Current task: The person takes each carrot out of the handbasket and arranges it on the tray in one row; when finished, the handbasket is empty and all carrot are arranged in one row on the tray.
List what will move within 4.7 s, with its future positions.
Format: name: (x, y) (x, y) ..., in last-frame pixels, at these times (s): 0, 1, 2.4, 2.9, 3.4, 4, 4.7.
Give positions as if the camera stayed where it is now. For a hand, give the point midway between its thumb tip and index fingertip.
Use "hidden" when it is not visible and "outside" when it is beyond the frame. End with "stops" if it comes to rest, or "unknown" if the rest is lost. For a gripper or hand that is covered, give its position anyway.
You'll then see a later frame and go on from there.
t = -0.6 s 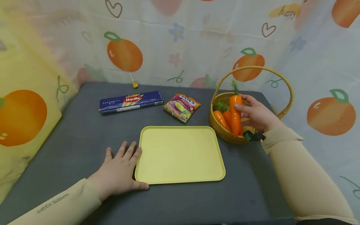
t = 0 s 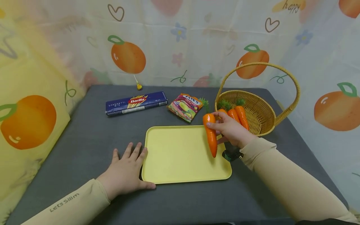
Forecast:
orange toy carrot: (211, 134) (213, 153) stops
orange toy carrot: (242, 117) (242, 117) (242, 117) (242, 118) (242, 118) (246, 109) (227, 113)
right hand: (205, 119) (205, 140) (244, 101) unknown

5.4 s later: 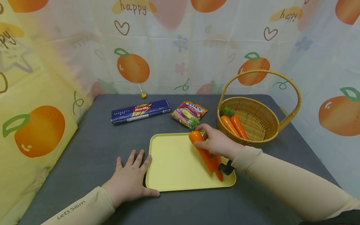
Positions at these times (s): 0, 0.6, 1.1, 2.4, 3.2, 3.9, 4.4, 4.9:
orange toy carrot: (202, 150) (199, 161) stops
orange toy carrot: (238, 126) (238, 126) (238, 126) (238, 126) (237, 125) (242, 115) (235, 115) (214, 125)
right hand: (192, 137) (190, 148) (193, 143) (242, 108) (230, 120) (234, 102) (225, 101) (207, 110)

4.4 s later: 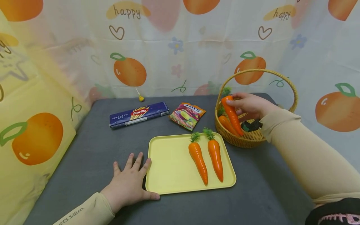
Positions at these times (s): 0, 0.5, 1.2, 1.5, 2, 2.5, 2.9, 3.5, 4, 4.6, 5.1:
orange toy carrot: (232, 115) (212, 125) (184, 157) (180, 161) (182, 166) stops
orange toy carrot: (226, 124) (226, 124) (226, 124) (226, 124) (226, 124) (226, 124) (226, 124) (226, 124) (229, 124) (229, 124) (232, 119)
right hand: (222, 101) (204, 111) (175, 142) (171, 148) (174, 154) (178, 145) (198, 116) (225, 105) (218, 118) (218, 120) (223, 112)

